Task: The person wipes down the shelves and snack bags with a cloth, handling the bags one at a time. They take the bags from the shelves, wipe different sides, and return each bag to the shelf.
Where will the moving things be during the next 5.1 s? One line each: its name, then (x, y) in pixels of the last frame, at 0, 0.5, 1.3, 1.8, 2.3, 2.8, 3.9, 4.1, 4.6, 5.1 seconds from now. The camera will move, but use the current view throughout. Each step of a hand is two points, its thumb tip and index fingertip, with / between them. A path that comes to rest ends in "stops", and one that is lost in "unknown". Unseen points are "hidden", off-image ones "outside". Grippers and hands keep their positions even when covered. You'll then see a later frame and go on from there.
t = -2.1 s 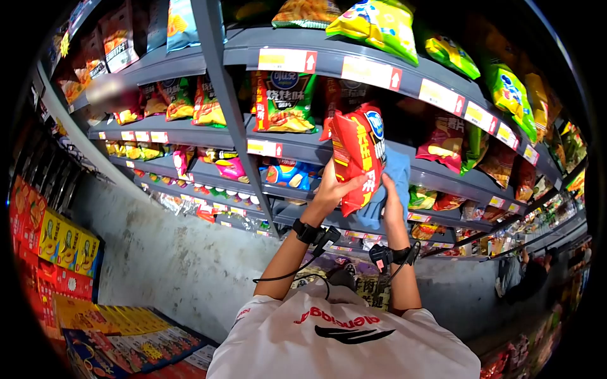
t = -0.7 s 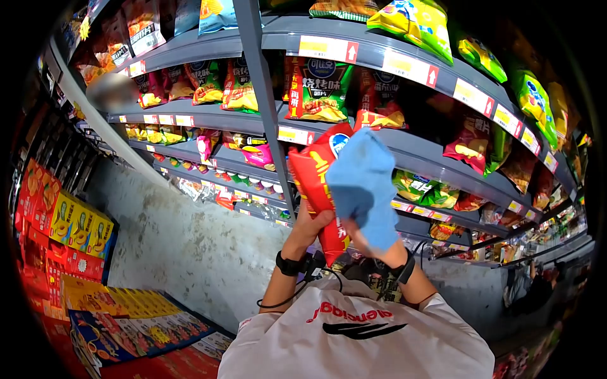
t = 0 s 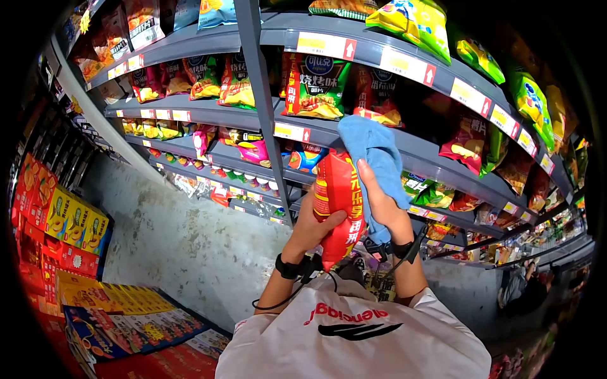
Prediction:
blue cloth: (377, 166) (377, 181) (350, 204) (353, 205) (385, 205) (376, 197) (426, 185) (448, 165) (466, 162) (465, 185)
red chip bag with yellow lettering: (340, 204) (331, 210) (310, 198) (308, 190) (323, 203) (315, 180) (412, 159) (445, 167) (488, 162) (519, 141)
left hand: (344, 209)/(334, 176) (319, 194)/(329, 180) (288, 193)/(279, 169) (322, 194)/(279, 161) (312, 219)/(312, 185) (312, 197)/(285, 178) (397, 208)/(359, 165) (419, 206)/(391, 170) (441, 181)/(418, 150) (449, 124)/(431, 98)
right hand: (355, 181)/(350, 165) (358, 202)/(357, 178) (340, 202)/(340, 181) (345, 207)/(333, 196) (356, 196)/(351, 177) (354, 202)/(360, 179) (408, 219)/(409, 187) (432, 187)/(430, 173) (454, 183)/(453, 173) (467, 186)/(460, 180)

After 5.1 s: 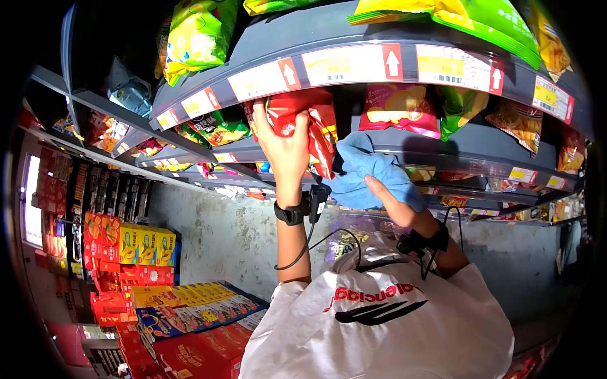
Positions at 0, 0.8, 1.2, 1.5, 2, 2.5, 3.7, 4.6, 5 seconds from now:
blue cloth: (370, 175) (455, 216) (449, 212) (465, 191) (467, 192) (426, 211) (456, 206) (438, 220) (459, 217)
red chip bag with yellow lettering: (302, 123) (332, 91) stops
crimson-pink potato chip bag: (398, 109) (398, 109) (398, 109) (401, 107) (377, 140) (361, 174) (395, 196) (393, 182) (404, 217)
left hand: (303, 108)/(268, 93) (341, 75)/(322, 59) (374, 100)/(364, 95) (380, 103)/(376, 107) (389, 194)/(371, 161) (389, 226)/(382, 200) (400, 225)/(389, 194) (378, 205)/(372, 182) (386, 224)/(367, 184)
right hand: (368, 178)/(362, 169) (456, 198)/(441, 192) (468, 202)/(454, 190) (488, 201)/(477, 183) (446, 200)/(446, 187) (408, 235)/(410, 222) (423, 242)/(427, 219) (421, 241)/(425, 219) (444, 217)/(444, 196)

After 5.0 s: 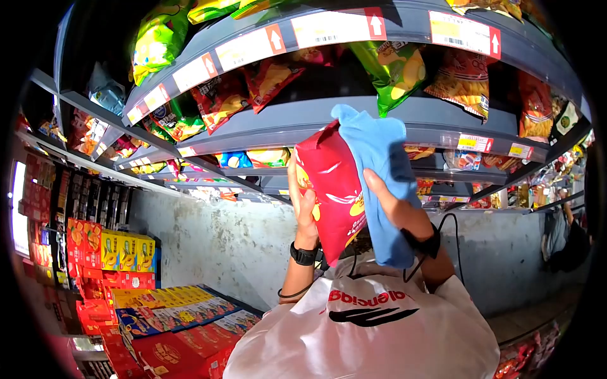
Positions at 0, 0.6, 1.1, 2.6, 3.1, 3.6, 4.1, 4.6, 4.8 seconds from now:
blue cloth: (382, 175) (409, 175) (389, 170) (394, 171) (391, 186) (447, 170) (425, 139) (467, 151) (468, 158)
crimson-pink potato chip bag: (332, 185) (345, 173) (308, 169) (263, 110) (259, 100) (313, 78) stops
left hand: (311, 191)/(299, 159) (322, 200)/(307, 161) (311, 187)/(287, 172) (249, 97)/(220, 103) (290, 110)/(231, 110) (325, 93)/(311, 88) (354, 156)/(337, 144) (364, 148)/(353, 139) (363, 168)/(335, 150)
right hand: (363, 175)/(363, 155) (374, 182)/(368, 169) (361, 186)/(365, 173) (387, 165)/(379, 153) (395, 162)/(384, 164) (459, 162)/(452, 152) (400, 141)/(420, 125) (445, 161)/(450, 144) (450, 173)/(452, 161)

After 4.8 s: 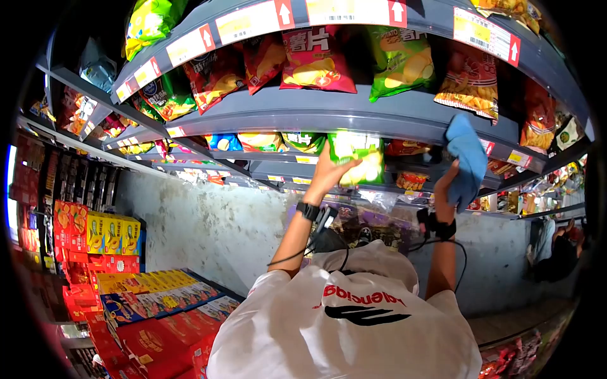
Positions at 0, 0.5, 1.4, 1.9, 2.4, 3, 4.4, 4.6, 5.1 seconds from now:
blue cloth: (467, 159) (366, 168) (336, 193) (358, 177) (348, 188) (357, 170) (392, 171) (379, 176) (365, 187)
green potato chip bag: (357, 157) (323, 174) (268, 156) (273, 161) (296, 142) (317, 142) (311, 168) (300, 157) (297, 164)
left hand: (359, 160)/(330, 139) (344, 204)/(332, 174) (310, 212)/(288, 179) (318, 212)/(303, 179) (339, 205)/(321, 174) (343, 208)/(327, 173) (316, 209)/(298, 176) (315, 189)/(274, 166) (311, 238)/(312, 190)
right hand: (447, 172)/(450, 160) (349, 190)/(350, 172) (318, 216)/(306, 180) (330, 201)/(334, 173) (321, 218)/(315, 177) (332, 196)/(334, 151) (351, 183)/(353, 158) (341, 206)/(346, 166) (334, 219)/(342, 187)

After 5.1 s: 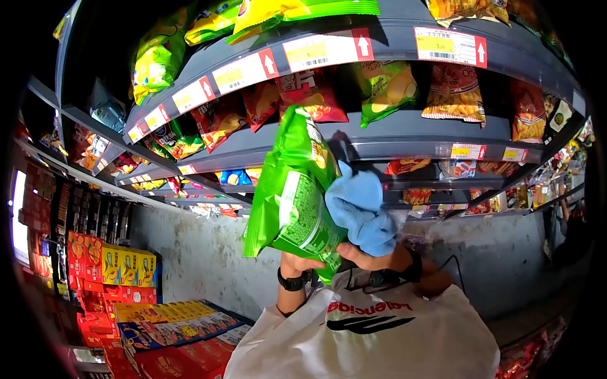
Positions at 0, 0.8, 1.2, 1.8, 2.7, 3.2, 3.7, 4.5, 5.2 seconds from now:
blue cloth: (360, 208) (368, 190) (390, 212) (391, 193) (479, 177) (376, 152) (310, 160) (207, 169) (174, 187)
green potato chip bag: (297, 194) (340, 231) (346, 204) (360, 170) (355, 172) (338, 170) stops
left hand: (317, 259)/(316, 216) (353, 245)/(333, 202) (359, 210)/(327, 178) (372, 172)/(340, 155) (362, 177)/(358, 161) (318, 199)/(318, 201) (306, 210)/(281, 173) (211, 182)/(197, 167) (162, 202)/(158, 199)
right hand: (335, 240)/(339, 211) (352, 213)/(348, 193) (402, 210)/(395, 200) (379, 179)/(377, 177) (462, 191)/(467, 175) (353, 158)/(352, 134) (318, 139)/(305, 137) (216, 176)/(203, 157) (184, 184)/(188, 174)

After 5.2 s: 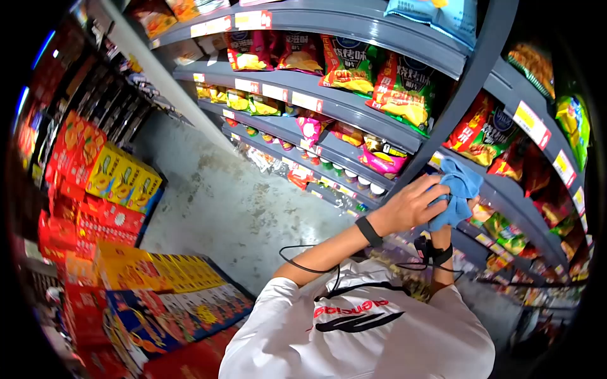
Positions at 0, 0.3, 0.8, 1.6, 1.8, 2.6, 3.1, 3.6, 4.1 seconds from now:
blue cloth: (455, 192) (401, 139) (389, 130) (314, 99) (273, 86) (253, 82) (223, 78) (191, 75) (177, 74)
left hand: (435, 204)/(437, 198) (384, 154)/(382, 136) (370, 129)/(372, 107) (297, 100)/(292, 85) (262, 91)/(257, 77) (235, 84)/(231, 74) (216, 80)/(213, 71) (184, 76)/(183, 69) (172, 77)/(171, 69)
right hand: (442, 185)/(451, 176) (383, 144)/(395, 122) (373, 135)/(382, 119) (310, 108)/(321, 101) (274, 95)/(281, 87) (262, 92)/(272, 78) (228, 83)/(231, 72) (193, 81)/(195, 74) (175, 81)/(175, 73)

